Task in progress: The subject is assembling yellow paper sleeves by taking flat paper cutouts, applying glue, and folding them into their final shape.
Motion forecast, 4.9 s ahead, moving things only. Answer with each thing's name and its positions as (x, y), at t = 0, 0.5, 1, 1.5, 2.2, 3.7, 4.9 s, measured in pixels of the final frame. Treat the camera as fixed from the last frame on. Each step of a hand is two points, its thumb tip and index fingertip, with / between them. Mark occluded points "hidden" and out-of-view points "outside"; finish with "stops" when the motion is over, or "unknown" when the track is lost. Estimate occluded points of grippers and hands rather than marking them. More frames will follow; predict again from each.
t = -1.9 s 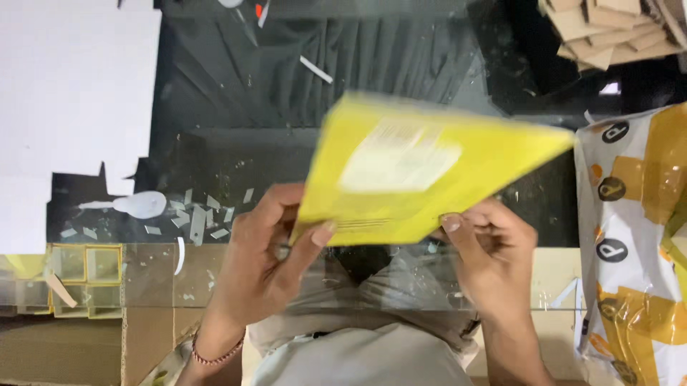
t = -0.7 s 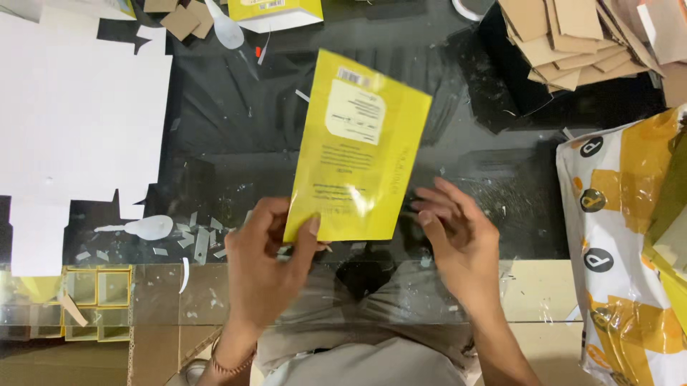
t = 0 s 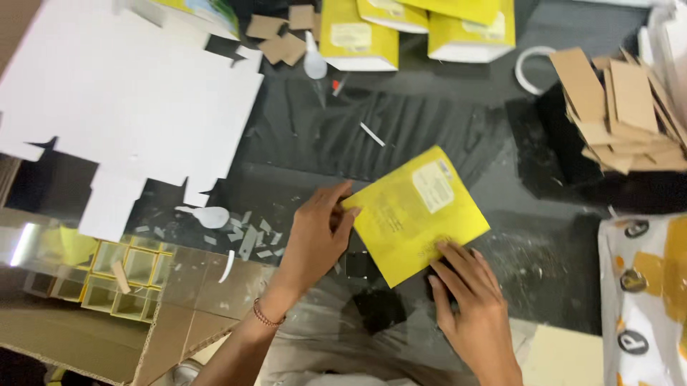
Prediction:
yellow paper sleeve: (416, 214) (434, 198) (437, 161) outside (545, 20) stops
yellow and white paper sleeve cutout: hidden hidden outside outside outside hidden (402, 225)
left hand: (356, 211)/(353, 184) (363, 199)/(350, 169) (371, 154)/(361, 150) (484, 37)/(474, 13) (467, 104)/(470, 96) (460, 154)/(552, 115) (365, 273)/(368, 277)
right hand: (432, 280)/(430, 258) (438, 273)/(437, 243) (459, 288)/(472, 248) (469, 308)/(489, 267) outside unknown

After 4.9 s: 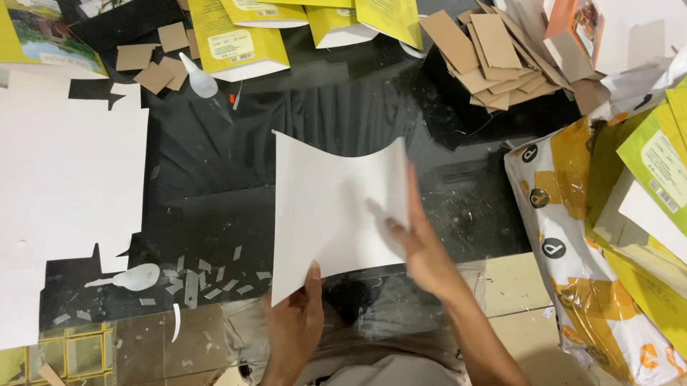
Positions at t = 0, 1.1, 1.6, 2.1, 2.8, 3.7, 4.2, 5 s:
yellow and white paper sleeve cutout: (338, 214) (316, 198) (316, 197) (307, 202) (310, 201) (316, 203) (317, 203) (315, 215)
small translucent glue bottle: (136, 278) (136, 278) (136, 278) (136, 278) (136, 278) (136, 278) (136, 278) (307, 251)
left hand: (317, 273)/(323, 275) (422, 296)/(400, 246) (429, 284)/(398, 226) (414, 327)/(388, 261) (392, 269)/(389, 232) (186, 313)/(187, 318) (169, 277)/(123, 266) (320, 259)/(319, 243)
right hand: (389, 218)/(414, 160) (395, 205)/(374, 187) (397, 199)/(381, 167) (383, 211)/(380, 168) (387, 232)/(377, 188) (372, 257)/(381, 185) (372, 258)/(371, 230) (374, 260)/(369, 228)

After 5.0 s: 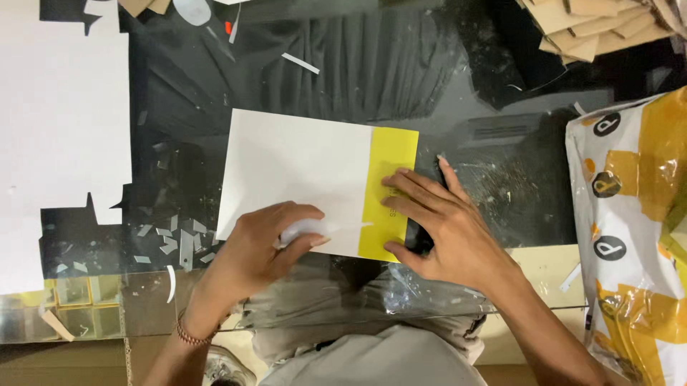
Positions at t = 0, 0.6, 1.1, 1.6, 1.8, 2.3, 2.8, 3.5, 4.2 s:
small translucent glue bottle: (305, 229) (306, 236) (304, 247) (306, 225) (307, 210) (316, 171) (325, 133) (207, 121) (108, 257)
left hand: (319, 239)/(320, 220) (323, 247)/(321, 230) (322, 255)/(319, 243) (325, 233)/(322, 219) (326, 217)/(322, 205) (334, 177)/(330, 165) (343, 141)/(338, 130) (206, 136)/(206, 109) (93, 278)/(30, 275)
right hand: (384, 243)/(382, 205) (384, 244)/(383, 205) (384, 244)/(384, 205) (384, 241)/(385, 203) (384, 242)/(385, 203) (387, 243)/(387, 204) (386, 240)/(388, 202) (386, 248)/(385, 182) (370, 265)/(388, 199)

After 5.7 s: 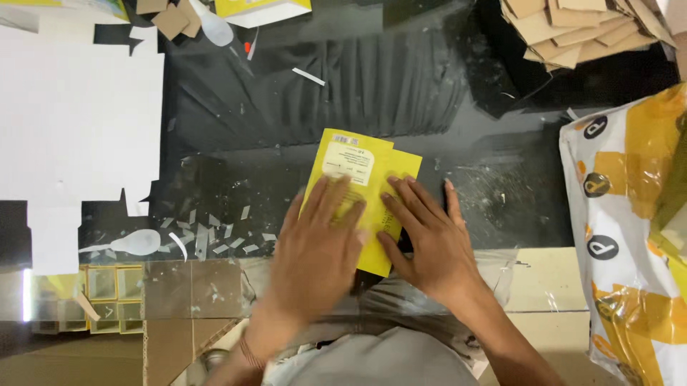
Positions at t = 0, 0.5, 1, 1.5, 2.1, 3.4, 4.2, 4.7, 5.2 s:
yellow and white paper sleeve cutout: (362, 202) (363, 201) (362, 199) (361, 201) (362, 199) (354, 207) stops
left hand: (363, 228)/(363, 203) (361, 208)/(379, 171) (363, 207)/(377, 170) (365, 209)/(377, 171) (359, 212)/(368, 165) (337, 229)/(325, 177) (335, 227)/(331, 179) (337, 222)/(326, 172) (333, 224)/(323, 174)
right hand: (382, 234)/(383, 195) (382, 232)/(383, 199) (382, 230)/(383, 199) (381, 231)/(383, 199) (356, 248)/(373, 179) (350, 265)/(373, 172) (364, 216)/(371, 180) (349, 290)/(347, 237) (360, 276)/(371, 225)

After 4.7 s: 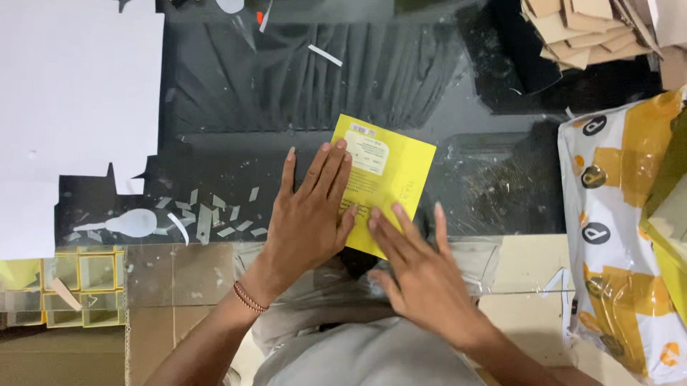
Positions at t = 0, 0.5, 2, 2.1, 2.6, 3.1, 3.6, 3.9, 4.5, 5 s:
yellow and white paper sleeve cutout: (376, 187) (376, 189) (463, 224) (466, 224) (447, 212) (437, 206) (434, 203) (434, 205) (439, 170) (418, 153)
left hand: (358, 205)/(349, 155) (357, 207)/(348, 156) (393, 301)/(412, 241) (392, 306)/(419, 234) (394, 284)/(414, 225) (391, 238)/(399, 218) (390, 231)/(397, 233) (400, 234)/(418, 226) (419, 250)/(420, 233) (412, 235)/(414, 218)
right hand: (367, 274)/(368, 221) (381, 260)/(397, 208) (390, 312)/(557, 162) (383, 301)/(560, 169) (370, 265)/(515, 169) (372, 248)/(480, 192) (366, 252)/(456, 192) (366, 253)/(454, 197) (425, 261)/(440, 208) (443, 225)/(451, 224)

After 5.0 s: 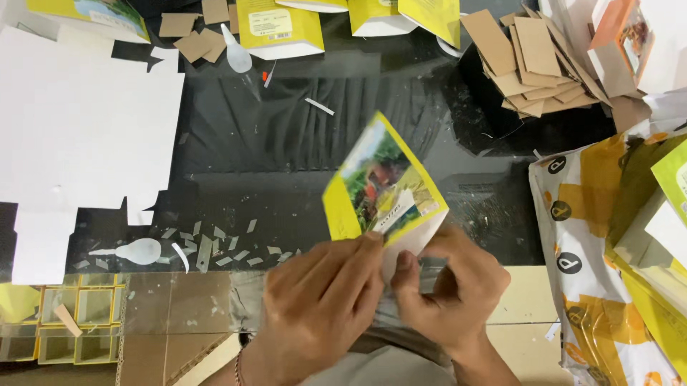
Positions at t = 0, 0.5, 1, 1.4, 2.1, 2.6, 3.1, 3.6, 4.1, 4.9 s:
yellow and white paper sleeve cutout: (382, 188) (402, 182) (374, 165) (392, 155) (372, 151) (346, 207) (345, 220) (352, 229) (358, 235) (362, 234)
left hand: (376, 256)/(377, 241) (379, 226)/(364, 209) (376, 216)/(368, 192) (369, 200)/(379, 179) (349, 206)/(355, 184) (307, 235)/(297, 228) (314, 238)/(283, 258) (328, 265)/(324, 253) (326, 263)/(320, 254) (338, 259)/(340, 239)
right hand: (406, 249)/(415, 249) (382, 247)/(392, 255) (388, 234)/(393, 248) (383, 231)/(393, 245) (389, 212)/(390, 214) (427, 207)/(435, 181) (423, 220)/(430, 202) (427, 244)/(414, 206) (425, 230)/(404, 210) (421, 236)/(405, 229)

